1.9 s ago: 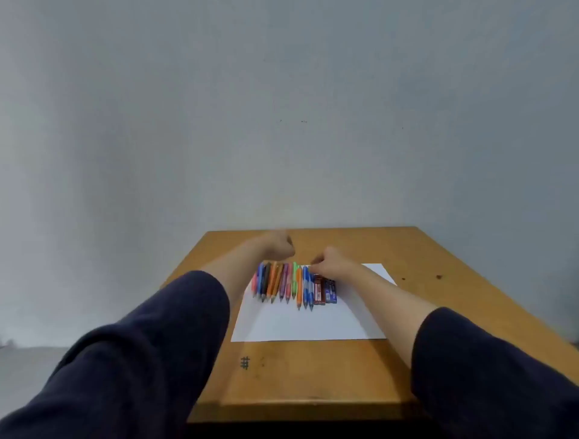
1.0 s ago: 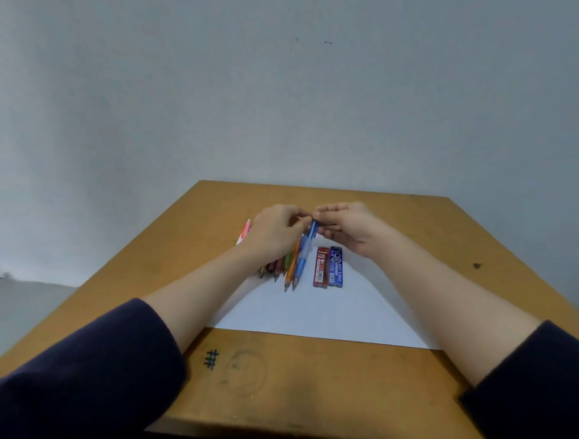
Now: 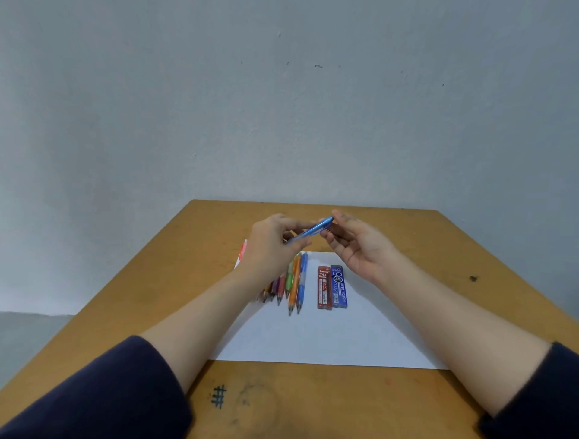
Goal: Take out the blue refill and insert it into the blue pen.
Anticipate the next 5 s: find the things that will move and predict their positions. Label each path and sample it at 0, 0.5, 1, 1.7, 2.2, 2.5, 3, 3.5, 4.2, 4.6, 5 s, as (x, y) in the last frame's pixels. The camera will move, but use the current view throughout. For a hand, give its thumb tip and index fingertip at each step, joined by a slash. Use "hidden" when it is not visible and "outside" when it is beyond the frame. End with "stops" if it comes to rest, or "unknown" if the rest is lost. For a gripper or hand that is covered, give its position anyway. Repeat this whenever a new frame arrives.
blue mechanical pencil: (302, 235) (298, 235) (279, 257) (285, 257) (284, 258) (283, 257) (287, 258) (281, 257) (290, 249) (296, 244) (312, 243)
small clear pencil cap: hidden (336, 218) (344, 256) stops
tiny pencil eraser plug: hidden hidden (315, 250) (320, 251) (321, 252) (317, 248) (323, 250) (356, 256) (351, 263) stops
left hand: (309, 238)/(316, 217) (303, 238)/(308, 222) (284, 256)/(290, 241) (287, 259)/(294, 244) (287, 259)/(294, 245) (286, 257)/(291, 243) (289, 257)/(295, 244) (285, 255)/(289, 241) (290, 249)/(295, 230) (296, 245)/(298, 227) (306, 241)/(308, 229)
right hand: (331, 214)/(330, 215) (334, 214)/(336, 215) (348, 259)/(342, 253) (339, 259)/(331, 245) (323, 252)/(322, 250) (335, 244)/(333, 243) (325, 249)/(325, 249) (360, 256)/(359, 256) (338, 241)/(334, 234) (320, 224)/(318, 218) (324, 220)/(323, 213)

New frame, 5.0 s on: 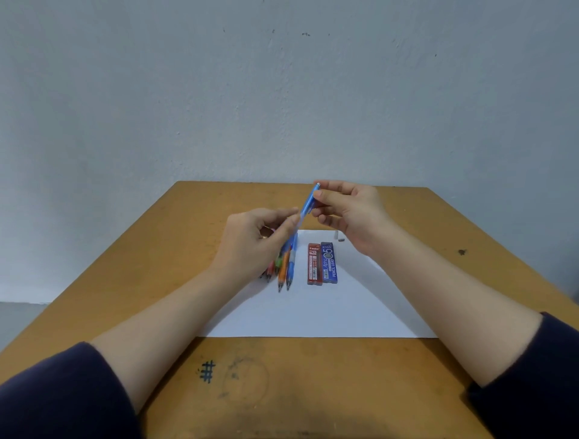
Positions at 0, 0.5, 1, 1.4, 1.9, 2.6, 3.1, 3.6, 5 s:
blue mechanical pencil: (299, 218) (363, 255) (364, 259) (368, 262) stops
red pencil lead case: (314, 263) (314, 263) (314, 263) (314, 263) (313, 264) (306, 230) (291, 207) (290, 206) (335, 184)
left hand: (294, 217)/(296, 205) (291, 244)/(280, 217) (290, 244)/(279, 219) (291, 245)/(279, 218) (291, 244)/(279, 218) (286, 228)/(282, 205) (284, 223)/(287, 197) (267, 221)/(279, 193) (241, 180)/(299, 209)
right hand: (313, 196)/(311, 189) (358, 231)/(355, 227) (360, 238)/(356, 236) (338, 224)/(334, 217) (308, 279)/(310, 241) (310, 214)/(313, 205) (305, 199)/(312, 186) (308, 213)/(305, 193) (322, 192)/(322, 169)

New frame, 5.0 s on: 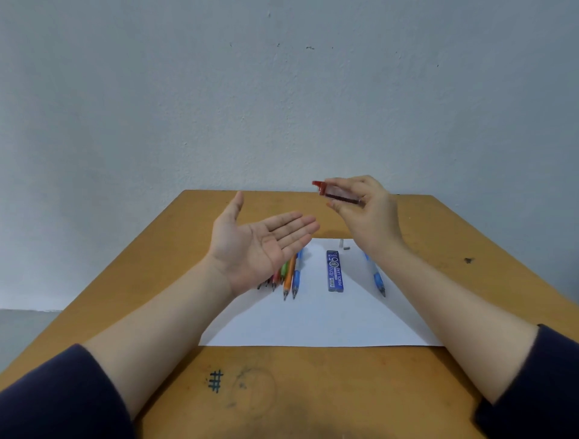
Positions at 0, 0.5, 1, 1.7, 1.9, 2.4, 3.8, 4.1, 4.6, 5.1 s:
red pencil lead case: (341, 193) (327, 199) stops
right hand: (328, 201)/(328, 178) (333, 201)/(321, 183) (337, 197)/(323, 170) (336, 192)/(321, 179) (332, 191)/(329, 154) (335, 192)/(328, 155) (337, 191)/(317, 186) (335, 190)/(315, 171) (338, 190)/(316, 185) (336, 189)/(316, 178)

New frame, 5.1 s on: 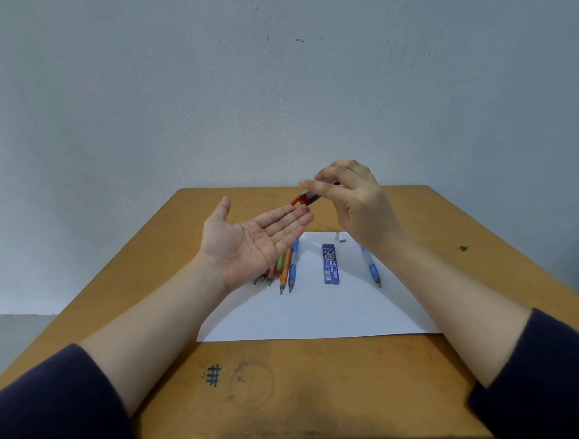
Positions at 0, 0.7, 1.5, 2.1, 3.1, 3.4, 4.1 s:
right hand: (329, 182)/(308, 171) (331, 179)/(311, 174) (330, 179)/(310, 172) (328, 179)/(312, 152) (328, 181)/(309, 176) (328, 177)/(317, 144) (328, 182)/(310, 179)

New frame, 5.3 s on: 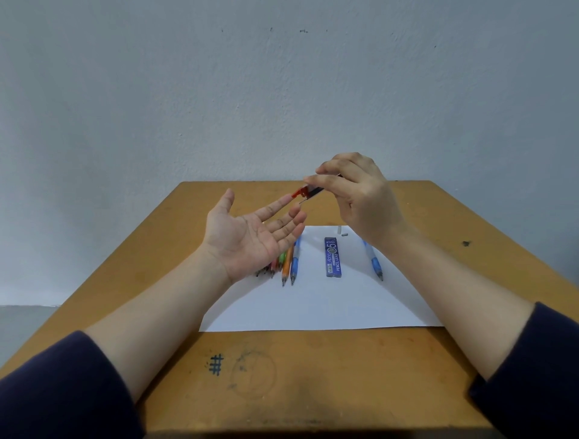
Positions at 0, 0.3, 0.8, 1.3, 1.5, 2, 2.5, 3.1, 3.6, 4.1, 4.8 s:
red pencil lead case: (319, 185) (318, 188) (305, 195) (321, 185) (327, 181) (341, 169) (338, 177) (338, 183) (318, 215) (313, 252) (313, 252)
thin pencil lead refill: (302, 201) (302, 203) (294, 207) (295, 200) (295, 196) (276, 184) (282, 191) (284, 194) (285, 194) (285, 194) (296, 201)
left hand: (237, 187)/(295, 202) (292, 213)/(299, 215) (290, 210)/(290, 214) (280, 203)/(280, 207) (276, 201)/(276, 200) (253, 190)/(254, 183) (258, 195)/(259, 189) (260, 199)/(262, 193) (260, 198)/(262, 192) (260, 198)/(261, 191) (276, 209)/(276, 203)
right hand: (329, 174)/(314, 173) (328, 180)/(312, 176) (317, 187)/(301, 182) (333, 185)/(317, 171) (336, 183)/(323, 168) (345, 178)/(335, 145) (330, 185)/(346, 137) (330, 187)/(334, 153) (317, 214)/(311, 191) (307, 253)/(307, 229) (308, 200)/(309, 172)

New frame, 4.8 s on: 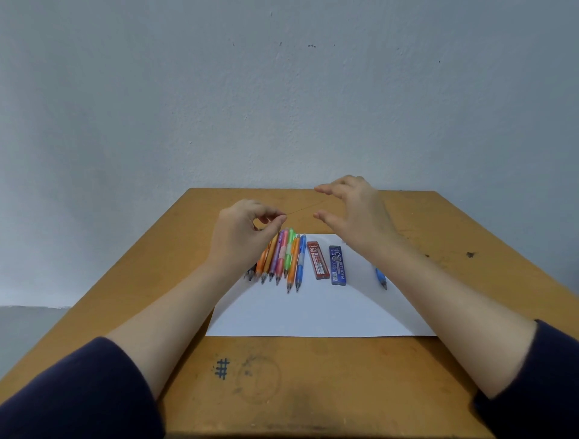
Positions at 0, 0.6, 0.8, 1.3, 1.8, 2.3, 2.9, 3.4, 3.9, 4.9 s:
blue mechanical pencil: (379, 272) (379, 272) (379, 272) (379, 272) (370, 238) (306, 238) (289, 243) stops
thin pencil lead refill: (302, 209) (310, 215) (346, 209) (411, 223) (409, 225) (374, 232) (342, 224) (341, 232) (336, 235) (333, 238)
left hand: (282, 217)/(283, 210) (290, 222)/(292, 207) (303, 224)/(304, 208) (398, 257)/(369, 258) (359, 234)/(357, 225) (300, 241)/(303, 230) (286, 246)/(287, 235) stops
right hand: (314, 209)/(316, 181) (318, 216)/(318, 212) (352, 210)/(350, 207) (418, 220)/(412, 220) (413, 220)/(406, 219) (380, 228)/(377, 229) (349, 222)/(348, 223) (349, 228)/(347, 228) (346, 230)/(343, 231) (344, 233)/(341, 233)

